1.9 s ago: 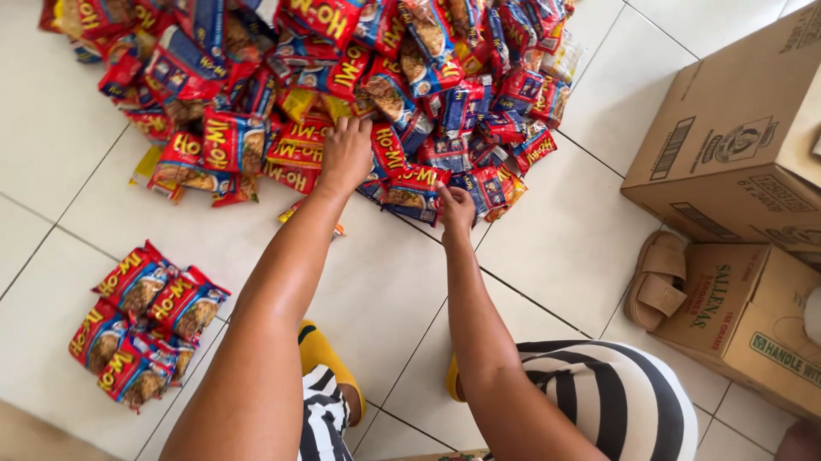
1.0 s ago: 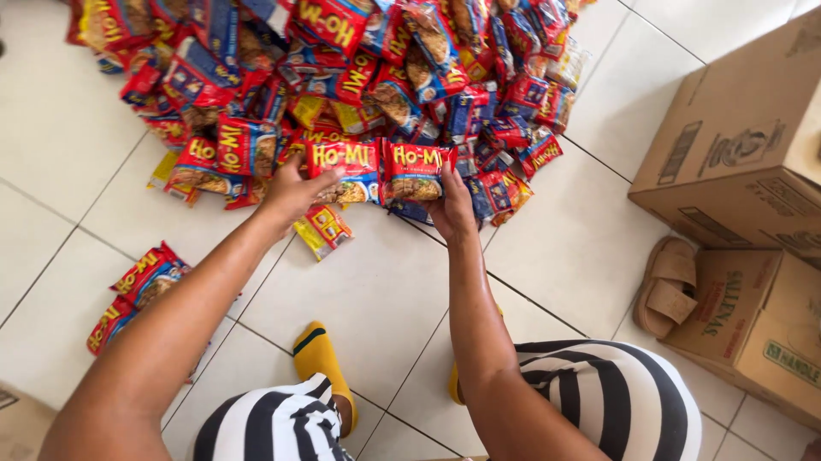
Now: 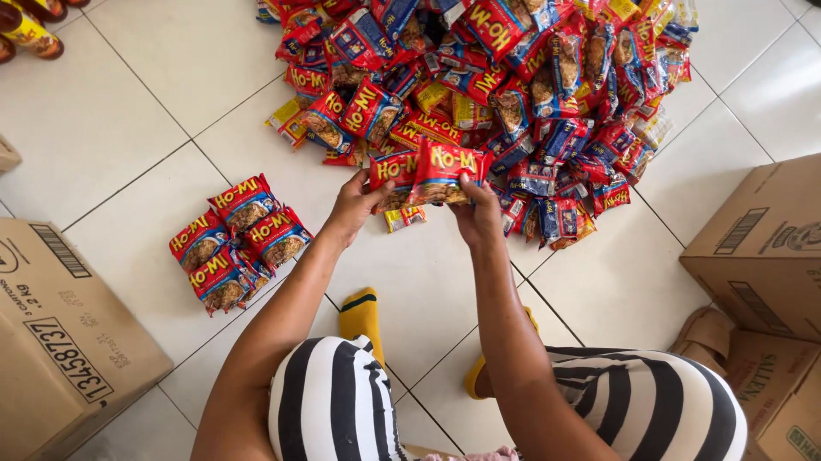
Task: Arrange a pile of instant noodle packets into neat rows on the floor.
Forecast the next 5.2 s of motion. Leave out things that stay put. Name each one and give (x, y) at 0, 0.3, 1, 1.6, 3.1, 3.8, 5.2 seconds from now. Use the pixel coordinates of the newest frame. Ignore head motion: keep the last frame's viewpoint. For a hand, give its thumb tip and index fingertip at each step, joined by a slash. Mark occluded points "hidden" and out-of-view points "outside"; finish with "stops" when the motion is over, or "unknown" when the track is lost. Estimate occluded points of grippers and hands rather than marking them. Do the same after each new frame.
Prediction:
red Ho-Mi noodle packet: (449, 173) (424, 180) (246, 186) (137, 298) (158, 268) stops
left hand: (391, 185)/(387, 173) (387, 183)/(392, 179) (230, 196)/(231, 193) (135, 309)/(142, 304) (200, 287)/(205, 297) (234, 271)/(214, 279) (452, 181)/(459, 172)
right hand: (466, 176)/(465, 167) (445, 183)/(445, 174) (281, 184)/(284, 175) (166, 305)/(161, 275) (241, 290)/(210, 267) (293, 245)/(314, 207) (473, 208)/(483, 196)

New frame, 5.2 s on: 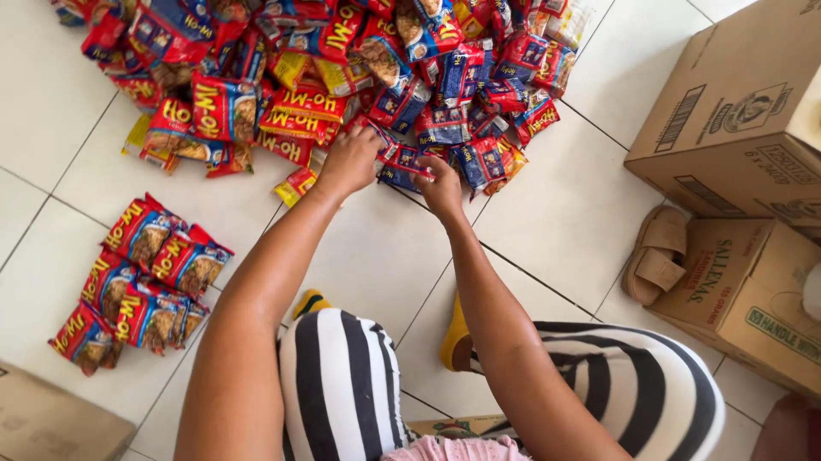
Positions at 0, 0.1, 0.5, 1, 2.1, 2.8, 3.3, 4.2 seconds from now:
red Ho-Mi noodle packet: (381, 145) (387, 146) (386, 140) (375, 185) (314, 210) hidden hidden hidden
red Ho-Mi noodle packet: (408, 166) (412, 162) (414, 154) (417, 177) (385, 191) (179, 325) (138, 392) (138, 365)
left hand: (379, 155)/(384, 142) (361, 159)/(378, 139) (360, 154)/(385, 136) (369, 200)/(368, 175) (293, 210)/(299, 197) (206, 325)/(188, 311) (160, 391)/(153, 385) (158, 364)/(161, 371)
right hand: (411, 177)/(419, 161) (419, 185)/(421, 160) (431, 186)/(418, 158) (433, 181)/(432, 159) (415, 182)/(411, 171) (222, 302)/(221, 288) (191, 392)/(163, 352) (197, 382)/(203, 327)

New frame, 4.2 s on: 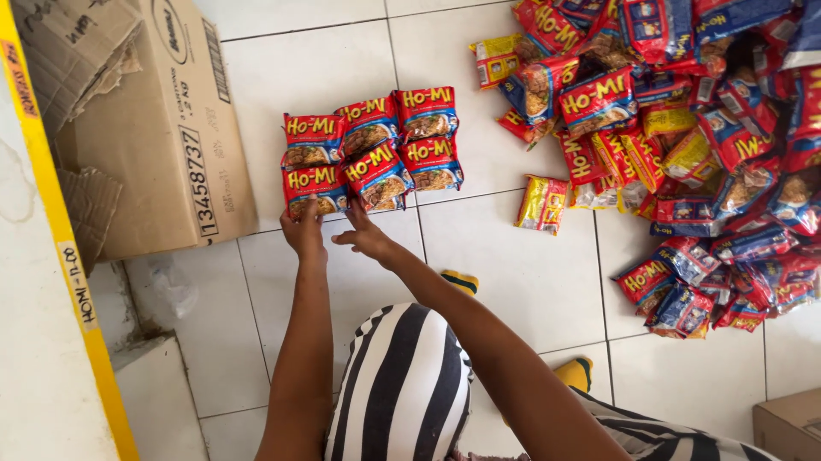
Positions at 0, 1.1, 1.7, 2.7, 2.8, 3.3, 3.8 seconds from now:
red Ho-Mi noodle packet: hidden (707, 157) (711, 145) (663, 185) (634, 185) (601, 204) (587, 187)
red Ho-Mi noodle packet: hidden (679, 193) (662, 181) (618, 246) (610, 254) (648, 269) (641, 241)
left hand: (311, 197)/(295, 200) (646, 183)/(639, 176) (708, 148)/(696, 139) (639, 183)/(634, 161) (618, 178)/(612, 164) (599, 178)/(581, 171) (571, 167)/(558, 161)
right hand: (333, 239)/(356, 198) (637, 184)/(633, 178) (637, 186)/(642, 193) (619, 245)/(622, 238) (601, 252)/(611, 244) (668, 269)/(657, 258) (645, 253)/(651, 239)

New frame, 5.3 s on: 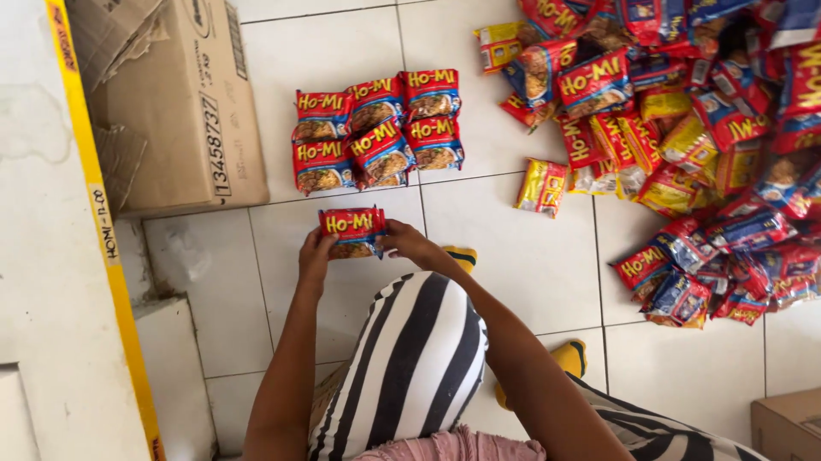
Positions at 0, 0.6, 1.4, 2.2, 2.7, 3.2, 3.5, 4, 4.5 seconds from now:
red Ho-Mi noodle packet: (351, 232) (317, 216) (338, 205) stops
red Ho-Mi noodle packet: (641, 269) (641, 269) (641, 269) (641, 269) (644, 249) (671, 254) (651, 209) (625, 190) (607, 189)
red Ho-Mi noodle packet: hidden hidden hidden hidden hidden hidden (661, 200) (674, 214) (664, 237)
left hand: (335, 234)/(330, 225) (296, 218)/(296, 209) (403, 184)/(392, 171) (645, 225)/(651, 209) (641, 246)/(649, 232) (685, 238)/(659, 235) (659, 205)/(642, 196) (629, 191)/(621, 174) (610, 179)/(597, 175)
right hand: (375, 237)/(375, 228) (338, 235)/(335, 214) (424, 215)/(424, 205) (653, 257)/(670, 261) (649, 269)/(678, 267) (692, 271)/(686, 255) (648, 211)/(653, 208) (668, 227)/(692, 222) (708, 240)/(698, 238)

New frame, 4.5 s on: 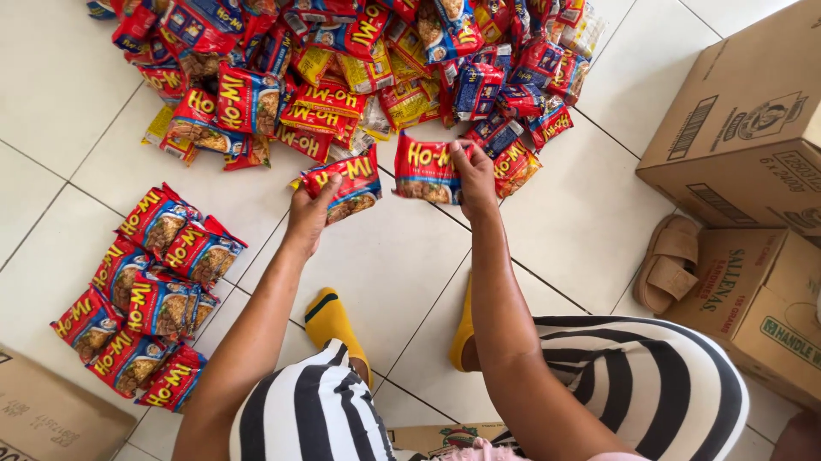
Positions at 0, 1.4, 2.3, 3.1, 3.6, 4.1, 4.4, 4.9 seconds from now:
red Ho-Mi noodle packet: (160, 306) (160, 306) (160, 306) (160, 306) (160, 306) (172, 301) (181, 293) (144, 332)
red Ho-Mi noodle packet: (343, 184) (312, 212) hidden hidden hidden hidden hidden hidden
red Ho-Mi noodle packet: (430, 169) (348, 202) (237, 336) (220, 344) (213, 341) stops
left hand: (335, 177)/(336, 173) (297, 194)/(320, 187) (264, 335)/(263, 331) (238, 359)/(248, 368) (246, 345)/(248, 361) (196, 318)/(175, 319) (197, 316)/(172, 318) (166, 350)/(150, 354)
right hand: (458, 143)/(453, 146) (378, 173)/(372, 169) (279, 309)/(276, 293) (266, 315)/(270, 294) (270, 317)/(266, 293) (261, 300)/(259, 282) (220, 296)/(214, 269) (184, 334)/(171, 305)

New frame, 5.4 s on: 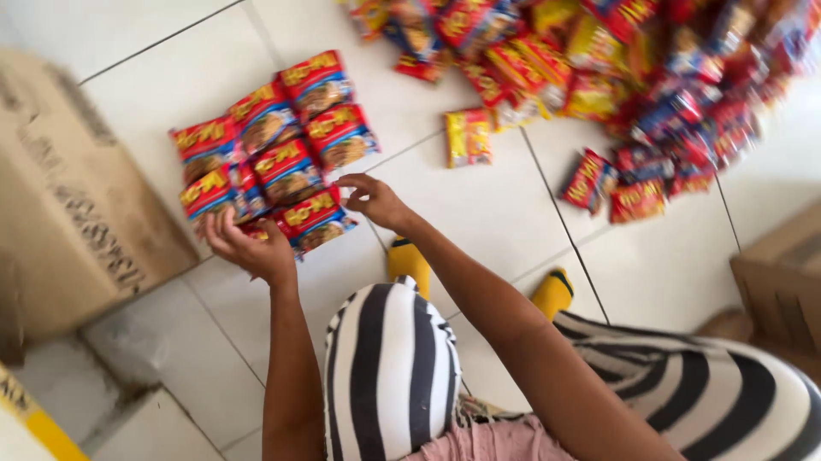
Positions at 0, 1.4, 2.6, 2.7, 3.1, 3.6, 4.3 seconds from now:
red Ho-Mi noodle packet: (588, 181) (568, 187) (504, 173) (501, 179) (497, 184) hidden hidden
red Ho-Mi noodle packet: hidden (647, 124) (565, 207) (552, 203) (520, 190) (518, 182) (367, 188)
left hand: (258, 221)/(226, 209) (577, 203)/(547, 189) (497, 150)/(494, 143) (496, 160)/(494, 150) (507, 155)/(510, 162) (512, 180)/(508, 158) (359, 203)/(347, 188)
right hand: (343, 205)/(335, 184) (614, 133)/(657, 133) (615, 189)/(591, 190) (600, 186)/(573, 185) (565, 179)/(535, 174) (567, 170)/(544, 167) (399, 192)/(394, 174)

